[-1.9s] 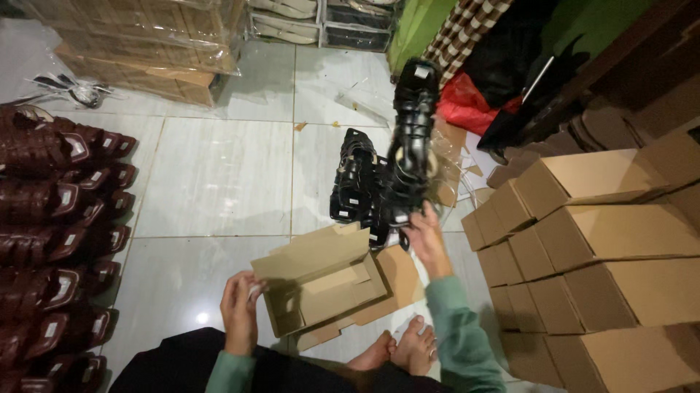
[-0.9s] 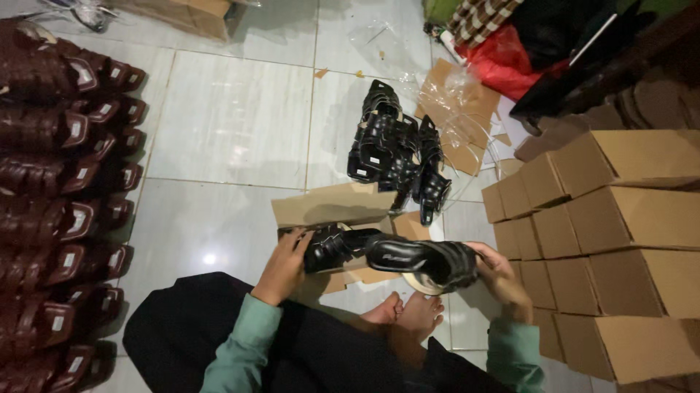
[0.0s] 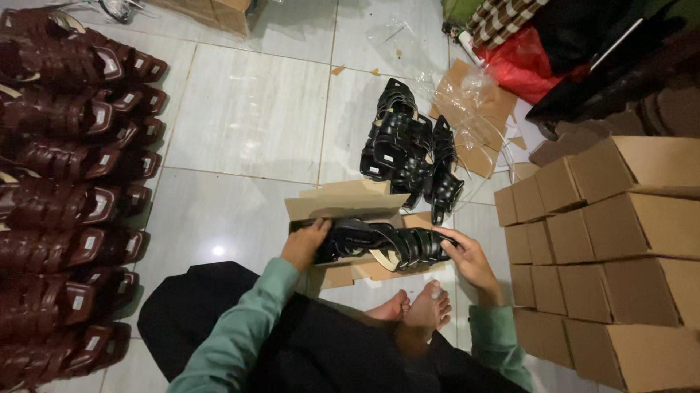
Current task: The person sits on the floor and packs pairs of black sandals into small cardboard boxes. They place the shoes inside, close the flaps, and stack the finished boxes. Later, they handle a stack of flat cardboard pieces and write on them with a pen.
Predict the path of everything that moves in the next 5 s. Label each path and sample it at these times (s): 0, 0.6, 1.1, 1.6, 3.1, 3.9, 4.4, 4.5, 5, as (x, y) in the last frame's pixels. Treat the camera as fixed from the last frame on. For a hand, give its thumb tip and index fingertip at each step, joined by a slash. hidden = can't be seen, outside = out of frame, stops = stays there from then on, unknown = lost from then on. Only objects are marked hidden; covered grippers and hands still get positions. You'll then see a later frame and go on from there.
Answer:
small cardboard shoe box: (346, 231) (346, 231) (346, 231) (342, 237) (345, 235) (352, 236) (371, 241) (389, 242) outside
black strappy sandal: (396, 245) (353, 230) (347, 236) (344, 240) (314, 248) hidden hidden hidden hidden
left hand: (316, 242)/(330, 218) (307, 245)/(309, 211) (304, 259)/(306, 237) (294, 265)/(303, 254) (312, 261)/(273, 221) (320, 272)/(334, 257) (347, 271)/(343, 224) (359, 271)/(354, 228) (394, 291)/(413, 264)
right hand: (440, 243)/(434, 232) (394, 254)/(377, 246) (382, 243)/(381, 220) (398, 254)/(389, 227) (341, 253)/(322, 231) (379, 265)/(362, 251) (374, 284)/(379, 252) (391, 281)/(420, 254) outside

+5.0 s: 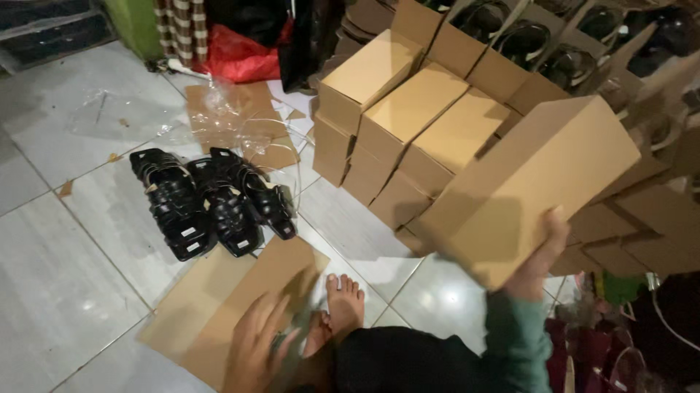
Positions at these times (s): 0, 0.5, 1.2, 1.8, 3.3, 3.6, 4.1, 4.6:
small cardboard shoe box: (525, 188) (490, 191) (475, 207) stops
small cardboard shoe box: (254, 311) (251, 308) (190, 344) (205, 342) (180, 354) stops
black strappy sandal: hidden hidden hidden (233, 186) (233, 186) (229, 178) (235, 253) (205, 338)
black strappy sandal: (269, 205) (269, 205) (269, 205) (269, 205) (269, 205) (268, 193) (300, 231) (293, 251)
left hand: (289, 337)/(280, 304) (251, 369)/(264, 345) (188, 375)/(160, 359) (201, 362)/(205, 350) outside/(110, 389) outside (154, 371)/(147, 328) outside/(157, 383)
right hand: (511, 240)/(517, 226) (332, 299)/(339, 271) (244, 312)/(236, 294) (263, 306)/(249, 297) (295, 215)/(292, 229) (287, 200)/(274, 202) (333, 224)/(319, 209) (332, 231)/(318, 225)

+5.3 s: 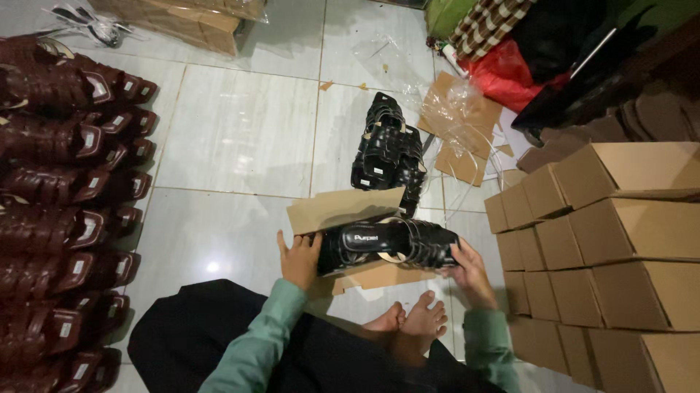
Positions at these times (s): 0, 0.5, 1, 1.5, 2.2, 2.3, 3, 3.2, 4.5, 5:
small cardboard shoe box: (348, 231) (341, 236) (364, 240) outside outside stops
small cardboard shoe box: (377, 275) (377, 275) (377, 275) (377, 275) (360, 260) (367, 257) (357, 255) (355, 252) (336, 255) (340, 252)
black strappy sandal: (399, 240) (349, 244) (366, 249) outside outside stops
left hand: (312, 259)/(318, 232) (310, 266)/(316, 252) (330, 281)/(317, 260) (536, 366)/(559, 325) (319, 293)/(338, 283) (328, 304)/(330, 288) (327, 267)/(329, 257) (326, 263)/(332, 252) (283, 236)/(287, 237) (223, 278)/(240, 271)
right hand: (453, 249)/(443, 238) (383, 242)/(381, 223) (415, 257)/(431, 233) outside (494, 317)/(507, 303) (436, 327)/(437, 308) (397, 249)/(401, 238) (393, 262)/(391, 253) (382, 287)/(374, 271) (411, 201)/(397, 207)

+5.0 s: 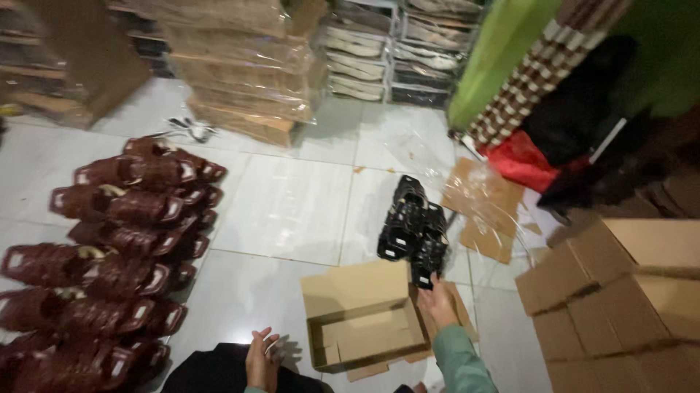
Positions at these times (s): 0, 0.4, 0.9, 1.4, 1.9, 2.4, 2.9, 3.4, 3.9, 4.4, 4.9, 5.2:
small cardboard shoe box: (361, 322) (361, 322) (361, 322) (361, 322) (361, 322) (368, 305) (388, 314) outside outside stops
small cardboard shoe box: (454, 322) (454, 322) (454, 322) (454, 322) (454, 322) (454, 322) (454, 322) (454, 322) (454, 322) (413, 319) (386, 327) (395, 326)
black strappy sandal: (432, 231) (475, 217) (384, 353) (374, 325) (349, 328) hidden hidden hidden hidden hidden hidden hidden
black strappy sandal: (427, 260) (482, 268) (442, 345) (468, 348) (408, 327) (368, 316) (393, 329) outside outside outside hidden hidden
left hand: (255, 331)/(270, 327) (286, 323)/(293, 311) (340, 350)/(350, 332) (342, 354)/(343, 307) (327, 327)/(330, 324) (328, 330)/(326, 324) (366, 347)/(345, 316) outside/(697, 283) (388, 360)/(406, 352) (370, 376)/(380, 368) (356, 339)/(359, 314) (360, 333)/(366, 325)
right hand: (434, 267)/(422, 273) (490, 291)/(492, 275) (470, 317)/(457, 319) (522, 332)/(504, 328) (460, 307)/(450, 311) (411, 328)/(410, 310) (451, 341)/(463, 330) outside (461, 384)/(475, 372) outside/(434, 376) (405, 332)/(411, 321) (438, 325)/(449, 316)

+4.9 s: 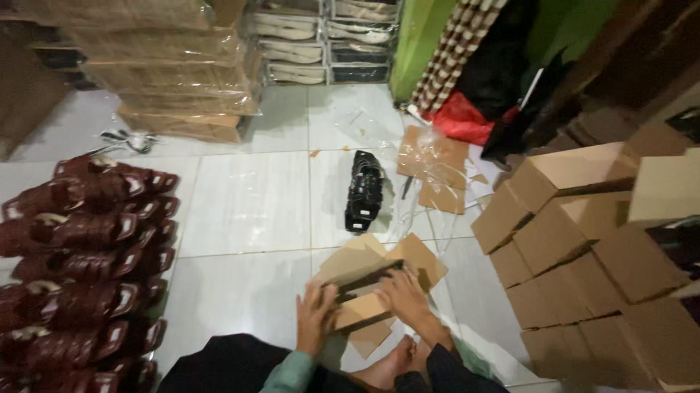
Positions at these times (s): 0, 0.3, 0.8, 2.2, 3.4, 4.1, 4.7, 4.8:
small cardboard shoe box: (361, 295) (369, 292) (367, 297) (347, 284) (347, 284) (347, 284) (341, 281) (338, 288)
black strappy sandal: (366, 177) (366, 177) (366, 177) (364, 177) (349, 292) (334, 301) hidden hidden
black strappy sandal: (364, 199) (364, 199) (364, 199) (364, 197) (447, 286) (356, 297) (345, 296) (343, 304)
left hand: (336, 312)/(334, 289) (339, 306)/(343, 298) (342, 309)/(337, 294) (253, 339)/(261, 333) (312, 319)/(317, 287) (320, 325)/(319, 301) (342, 311)/(338, 300) (352, 315)/(349, 307)
right hand: (378, 295)/(383, 284) (406, 281)/(415, 272) (397, 295)/(394, 293) (366, 203)/(363, 203) (481, 275)/(471, 273) (388, 287)/(381, 269) (386, 295)/(377, 270) (386, 303)/(374, 280)

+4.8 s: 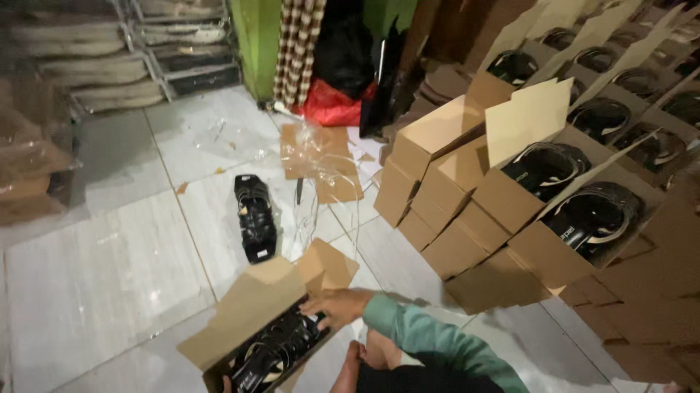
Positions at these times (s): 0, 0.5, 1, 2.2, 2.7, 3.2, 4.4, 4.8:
small cardboard shoe box: (262, 338) (267, 333) (322, 228) hidden hidden hidden (477, 144) (477, 144)
small cardboard shoe box: (325, 267) (325, 267) hidden (301, 314) (293, 322) (275, 332) (282, 339) (243, 332)
black strappy sandal: (276, 349) (282, 348) (330, 240) hidden hidden hidden hidden (496, 132)
left hand: (289, 358)/(282, 349) (371, 331)/(372, 338) (372, 278)/(355, 275) (306, 372)/(311, 359) outside/(282, 374) (245, 379)/(230, 351) (239, 351)/(223, 347) (177, 347)/(183, 342)
right hand: (319, 328)/(299, 310) (326, 323)/(324, 302) (424, 304)/(415, 286) (319, 373)/(314, 367) (309, 321)/(302, 313) (286, 323)/(288, 294) (305, 314)/(304, 291) (307, 326)/(284, 312)

